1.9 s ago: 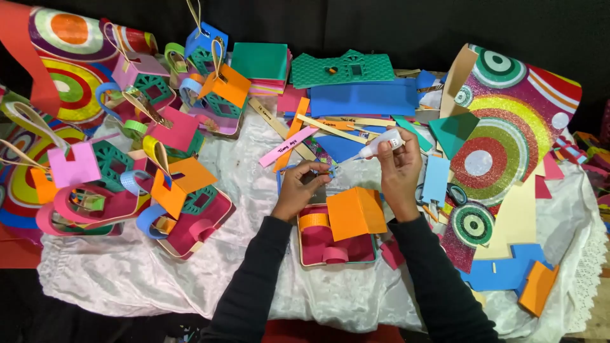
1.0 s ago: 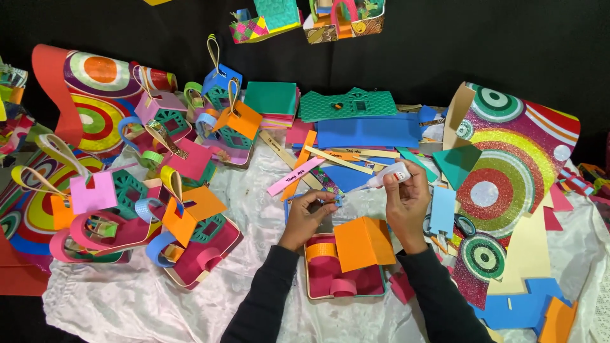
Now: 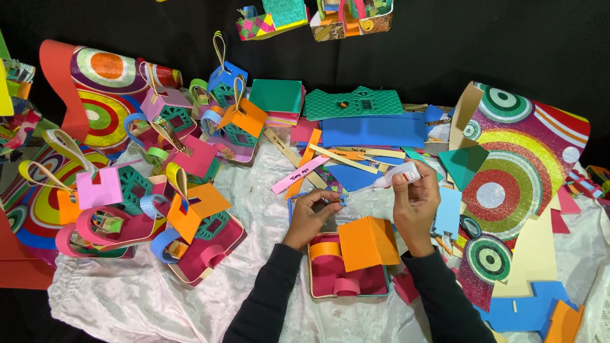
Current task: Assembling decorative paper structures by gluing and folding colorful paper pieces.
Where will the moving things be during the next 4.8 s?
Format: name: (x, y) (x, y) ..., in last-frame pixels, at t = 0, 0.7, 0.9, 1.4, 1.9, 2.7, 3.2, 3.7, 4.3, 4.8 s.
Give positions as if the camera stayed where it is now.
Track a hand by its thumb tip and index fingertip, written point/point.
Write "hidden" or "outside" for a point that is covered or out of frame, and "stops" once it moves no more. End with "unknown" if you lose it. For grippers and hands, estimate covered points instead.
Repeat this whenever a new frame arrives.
miniature swing with cream loops: (328, 203) (327, 203) (327, 203) (327, 203) (327, 203) (327, 203) (327, 202) (320, 199) (314, 197) (309, 194)
small blue foam strip: (343, 199) (342, 199) (342, 199) (343, 199) (343, 199) (343, 199) (342, 199) (335, 196) (329, 192) (323, 187)
left hand: (342, 205)/(340, 197) (340, 203)/(339, 196) (341, 204)/(340, 196) (342, 204)/(341, 197) (341, 205)/(341, 197) (342, 205)/(340, 198) (342, 204)/(340, 197) (337, 199)/(333, 192) (332, 194)/(329, 188) (327, 190)/(324, 184)
right hand: (401, 178)/(409, 163) (392, 183)/(401, 166) (392, 183)/(402, 167) (389, 186)/(400, 169) (397, 181)/(407, 164) (394, 183)/(405, 167) (398, 174)/(404, 166) (409, 171)/(403, 163) (395, 183)/(400, 170) (390, 193)/(401, 171)

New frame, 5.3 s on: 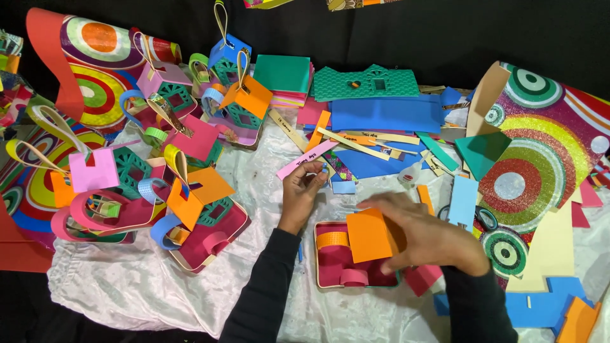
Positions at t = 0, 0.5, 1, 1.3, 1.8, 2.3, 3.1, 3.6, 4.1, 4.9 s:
foam house with orange roof and orange and pink arches: (360, 248) (374, 200) (374, 201) (371, 200) (371, 207) stops
miniature swing with cream loops: (313, 176) (321, 185) (330, 189) (325, 185) hidden hidden hidden hidden hidden hidden
small blue foam strip: (325, 171) (341, 180) (350, 185) (344, 181) (362, 194) (363, 194) hidden hidden hidden hidden
left hand: (326, 173)/(324, 166) (343, 187)/(341, 176) (352, 188)/(348, 178) (342, 181)/(340, 178) (358, 194)/(357, 191) (357, 191)/(354, 190) (354, 188)/(351, 187) (355, 188)/(352, 179) stops
right hand: (380, 274)/(358, 210) (389, 213)/(397, 158) (389, 218)/(393, 161) (389, 218)/(392, 162) (375, 196)/(370, 182) (366, 189)/(370, 179) (372, 189)/(367, 182) (359, 193)/(366, 183) stops

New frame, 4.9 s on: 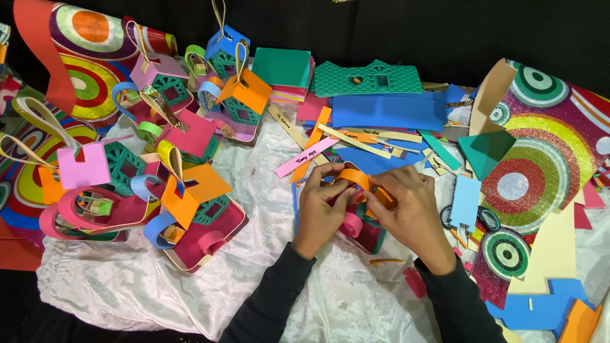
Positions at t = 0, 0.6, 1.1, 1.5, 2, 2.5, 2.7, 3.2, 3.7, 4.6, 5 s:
foam house with orange roof and orange and pink arches: (368, 207) (366, 207) (368, 203) (392, 210) (394, 208) (391, 210) (389, 211) (390, 206) stops
miniature swing with cream loops: hidden (362, 205) (362, 205) (362, 205) (362, 205) (362, 205) (362, 205) (362, 205) (362, 205) (378, 228) (364, 212)
small blue foam strip: hidden hidden hidden hidden hidden (390, 248) (401, 236) (380, 220) (386, 227) (356, 204) (355, 200)
left hand: (355, 189)/(353, 175) (343, 185)/(345, 181) (348, 192)/(347, 180) (369, 225)/(357, 214) (377, 239)/(364, 229) (373, 230)/(366, 217) (380, 262)/(382, 215) (377, 228)/(378, 218) (379, 232)/(378, 226) (357, 208)/(356, 199) (351, 204)/(355, 193)
right hand: (364, 193)/(369, 182) (366, 193)/(370, 180) (369, 194)/(366, 181) (401, 238)/(404, 230) (382, 234)/(397, 237) (398, 248)/(393, 241) (414, 231)/(408, 225) (390, 226)/(386, 217) (392, 251)/(399, 221) (376, 238)/(376, 225) (370, 225)/(363, 223)

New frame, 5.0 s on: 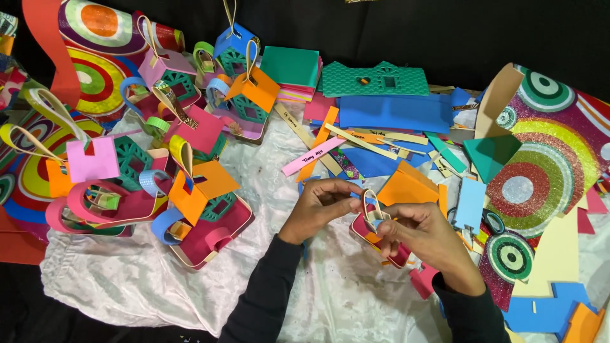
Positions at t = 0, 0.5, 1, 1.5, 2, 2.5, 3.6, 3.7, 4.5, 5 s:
miniature swing with cream loops: (375, 212) (375, 205) (366, 205) (364, 194) (365, 204) (371, 203) (358, 197) (359, 197) (371, 196) (365, 199)
small blue foam strip: (363, 200) (362, 196) (370, 198) (373, 193) (372, 193) (374, 192) (375, 197) (378, 196) stops
left hand: (359, 204)/(363, 193) (363, 203)/(370, 189) (366, 200)/(373, 179) (367, 197)/(365, 165) (367, 201)/(370, 176) (370, 200)/(369, 170) (369, 196)/(364, 158) (370, 197)/(368, 161) (374, 201)/(377, 188) (377, 204)/(378, 193)
right hand: (377, 225)/(370, 223) (371, 226)/(386, 186) (375, 205)/(372, 198) (381, 201)/(379, 195) (383, 200)/(385, 191) (379, 201)/(375, 198) (378, 200)/(379, 195) (379, 201)/(380, 195) (378, 201)/(376, 183) (378, 206)/(376, 189)

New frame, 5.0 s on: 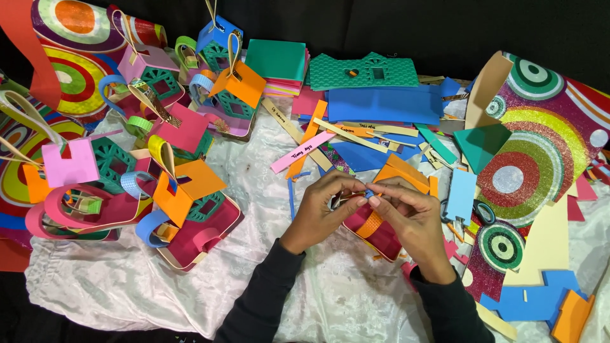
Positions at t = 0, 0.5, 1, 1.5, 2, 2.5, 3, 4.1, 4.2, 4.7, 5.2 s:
white glue bottle: hidden (426, 167) (449, 162) (437, 189) (441, 190) (442, 192) (443, 192) (439, 160) (425, 164) (426, 169) hidden
miniature swing with cream loops: (344, 198) (343, 196) (339, 194) (337, 194) (338, 190) (339, 190) (339, 190) (327, 184) (326, 183) (339, 183) (341, 186)
small blue foam strip: (369, 193) (362, 189) (356, 193) (353, 190) (353, 186) (354, 186) (354, 186) (346, 177) (341, 172) (336, 169) (347, 173)
left hand: (366, 199)/(367, 188) (359, 197)/(359, 187) (353, 195)/(352, 183) (350, 194)/(345, 183) (350, 192)/(346, 181) (352, 191)/(348, 180) (352, 191)/(347, 180) (339, 178)/(338, 171) (340, 178)/(338, 170) (333, 177)/(343, 171) (345, 180)/(347, 173)
right hand: (367, 201)/(365, 184) (418, 173)/(426, 149) (445, 159)/(434, 139) (438, 184)/(432, 173) (433, 186)/(433, 175) (433, 188)/(436, 178) (436, 187)/(439, 179) (424, 163)/(433, 152) (409, 165)/(420, 158) (422, 183)/(433, 155) (397, 213)/(402, 164)

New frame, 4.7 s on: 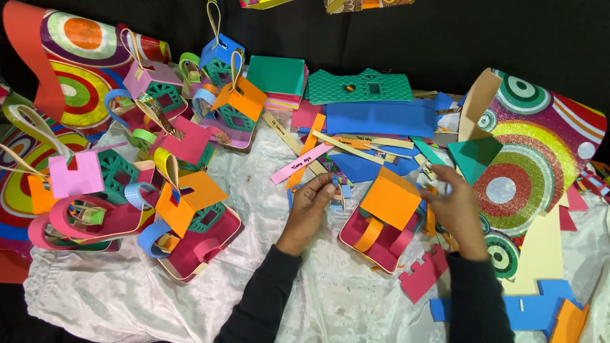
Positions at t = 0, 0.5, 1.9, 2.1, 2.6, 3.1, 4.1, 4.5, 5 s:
foam house with orange roof and orange and pink arches: (384, 218) (387, 213) (388, 234) (386, 232) (379, 217) (375, 208) (375, 208) (367, 195) (370, 194)
miniature swing with cream loops: (338, 194) (341, 197) (350, 226) (346, 225) (335, 202) (360, 208) (392, 226) (396, 231) (364, 221)
small blue foam strip: (335, 180) (346, 185) hidden hidden hidden (369, 204) (397, 201) (389, 211) hidden
left hand: (332, 188)/(342, 183) (345, 191)/(347, 185) (371, 237)/(373, 232) (369, 234)/(371, 229) (351, 199)/(354, 190) (364, 211)/(371, 203) (376, 219)/(372, 187) (356, 207)/(350, 199) (350, 201)/(348, 194)
right hand: (419, 194)/(430, 167) (395, 223)/(399, 176) (394, 223)/(418, 190) (392, 220)/(415, 191) (397, 217)/(418, 176) (371, 220)/(373, 199) (399, 211)/(397, 202) (396, 216)/(381, 213) (366, 210)/(360, 209)

